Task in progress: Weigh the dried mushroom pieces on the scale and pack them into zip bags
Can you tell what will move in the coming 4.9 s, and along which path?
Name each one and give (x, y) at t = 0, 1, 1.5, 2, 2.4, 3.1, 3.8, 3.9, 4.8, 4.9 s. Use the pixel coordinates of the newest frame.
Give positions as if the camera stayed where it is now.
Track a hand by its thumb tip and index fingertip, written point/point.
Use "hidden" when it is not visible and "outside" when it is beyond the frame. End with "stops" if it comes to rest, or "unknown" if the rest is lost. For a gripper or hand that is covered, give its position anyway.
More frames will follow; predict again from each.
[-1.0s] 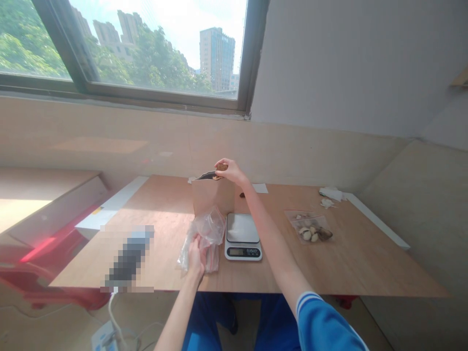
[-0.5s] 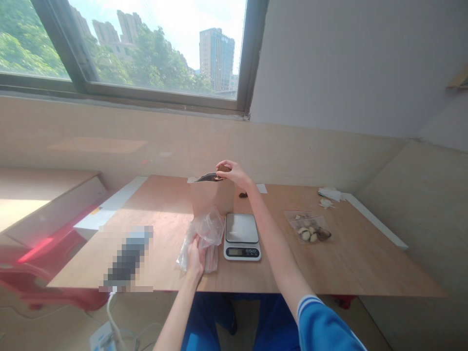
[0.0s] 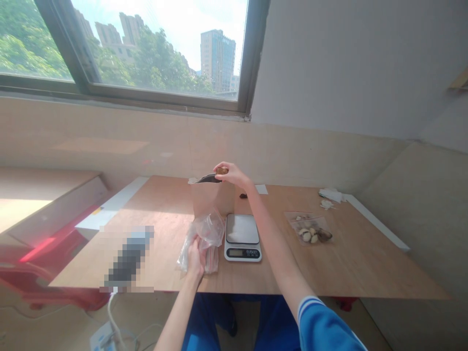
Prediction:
clear zip bag: (208, 231) (208, 231) (208, 231) (208, 230) (208, 229) (209, 230) (208, 231) (208, 231) (218, 225) (223, 225)
small dark mushroom piece: (243, 196) (243, 196) (243, 196) (242, 195) (241, 195) (246, 173) (226, 169) (227, 169) hidden hidden
left hand: (201, 237)/(201, 232) (201, 236)/(202, 232) (200, 237)/(202, 233) (201, 237)/(203, 232) (201, 237)/(204, 232) (200, 237)/(204, 233) (200, 238)/(203, 233) (200, 238)/(203, 233) (206, 236)/(208, 234) (211, 236)/(212, 237)

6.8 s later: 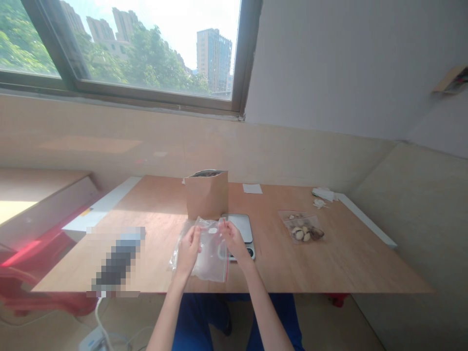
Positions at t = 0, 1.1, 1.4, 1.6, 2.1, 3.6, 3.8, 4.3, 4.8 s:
clear zip bag: (210, 250) (199, 243) (197, 243) (194, 246) stops
clear zip bag with red seal: (303, 230) (302, 228) (303, 228) (306, 236) (231, 237) (240, 259) (241, 258) (245, 251) (241, 252)
left hand: (200, 227)/(206, 230) (201, 236)/(199, 226) (202, 245)/(200, 233) (205, 241)/(206, 235) (220, 222)/(226, 233) (243, 246)/(241, 261) (242, 246)/(233, 261) (224, 234)/(221, 251) (232, 238)/(244, 239)
right hand: (220, 224)/(219, 229) (290, 232)/(296, 225) (296, 233)/(295, 230) (298, 228)/(296, 228) (240, 245)/(233, 245) (244, 239)/(248, 253) (244, 240)/(250, 254) (264, 236)/(268, 252) (256, 237)/(254, 249)

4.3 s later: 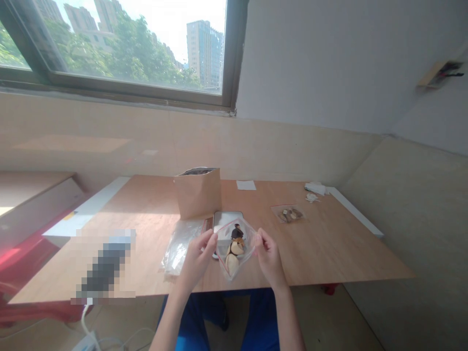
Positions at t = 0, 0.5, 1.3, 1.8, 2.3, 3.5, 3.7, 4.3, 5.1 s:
clear zip bag with red seal: (235, 250) (233, 251) (234, 252) (231, 252) (221, 244) (215, 246) (209, 244) (192, 243) (191, 242)
handful of dried mushroom pieces: (237, 237) (237, 237) (228, 234) (233, 236) (230, 242) (220, 244) (224, 240) (226, 192) (200, 169)
left hand: (216, 232)/(213, 250) (225, 236)/(237, 236) (220, 238)/(224, 231) (216, 235)/(223, 228) (208, 233)/(215, 227) (201, 234)/(210, 229) (194, 232)/(202, 225) (176, 237)/(184, 238) (176, 239)/(183, 239)
right hand: (256, 233)/(261, 249) (249, 234)/(246, 247) (231, 236)/(228, 224) (240, 230)/(240, 229) (223, 242)/(224, 239) (211, 245)/(213, 232) (211, 241)/(215, 231) (221, 193)/(227, 187) (200, 170)/(198, 161)

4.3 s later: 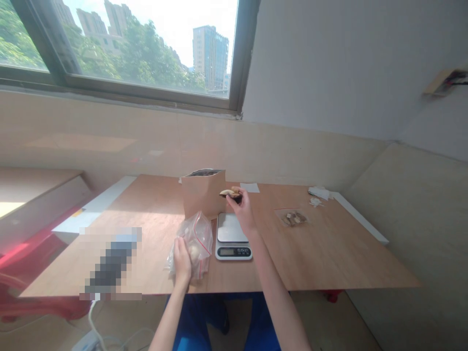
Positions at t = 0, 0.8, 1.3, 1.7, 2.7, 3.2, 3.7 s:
handful of dried mushroom pieces: (232, 194) (206, 170) (207, 174) (210, 174) hidden hidden hidden
pale dried mushroom pieces: hidden hidden hidden hidden hidden (193, 249) (197, 238)
left hand: (181, 238)/(188, 238) (181, 239)/(188, 240) (180, 239)/(187, 239) (181, 239)/(186, 239) (179, 240)/(181, 235) stops
right hand: (227, 195)/(233, 189) (206, 172)/(204, 163) (206, 176)/(201, 172) (211, 172)/(203, 170) (200, 245)/(199, 252) (196, 260)/(200, 257) (200, 250)/(199, 235)

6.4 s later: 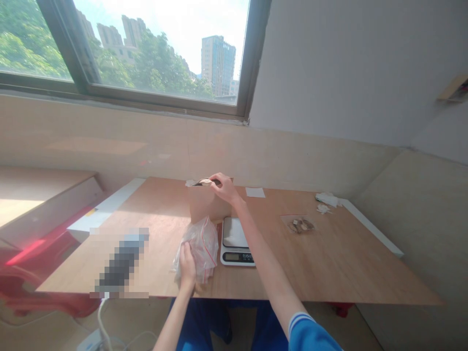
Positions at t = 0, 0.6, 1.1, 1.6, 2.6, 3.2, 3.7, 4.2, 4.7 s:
clear zip bag with red seal: (200, 247) (200, 246) (202, 249) (220, 239) (197, 251) (196, 253) stops
clear zip bag with red seal: (299, 224) (299, 224) (299, 224) (299, 224) (299, 224) (299, 223) (292, 236) (272, 247) (260, 264)
left hand: (186, 243)/(193, 241) (187, 242)/(193, 242) (197, 240)/(196, 240) unknown
right hand: (211, 182)/(208, 182) (215, 185)/(209, 184) (211, 233)/(211, 232) (231, 224)/(228, 223) (266, 224)/(264, 218) (290, 228)/(286, 223) (285, 239)/(284, 237) (280, 247)/(282, 242) (276, 244)/(272, 238)

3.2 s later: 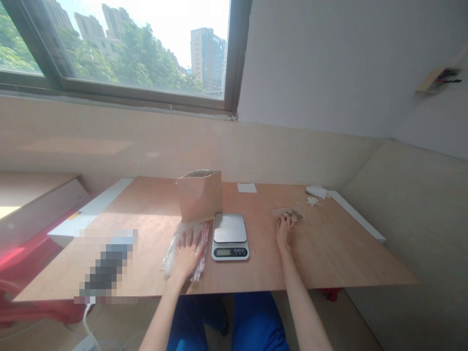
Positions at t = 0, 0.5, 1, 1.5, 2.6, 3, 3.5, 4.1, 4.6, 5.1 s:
clear zip bag with red seal: (288, 215) (281, 229) (259, 240) (245, 257) (221, 244) (218, 241) (218, 239) (242, 238) (224, 243) (224, 246)
left hand: (199, 247)/(200, 232) (197, 237)/(200, 233) (230, 241)/(228, 227) (235, 245)/(230, 253) (228, 240)/(222, 248) (223, 238)/(223, 245) (225, 240)/(224, 248) (213, 234)/(221, 244) (215, 235)/(222, 230) (212, 237)/(222, 240)
right hand: (280, 221)/(277, 217) (276, 232)/(275, 230) (269, 239)/(271, 235) (264, 237)/(261, 232) (228, 239)/(223, 245) (225, 241)/(218, 246) (230, 240)/(229, 247) (262, 227)/(260, 232) (243, 234)/(246, 232) (229, 249)/(221, 241)

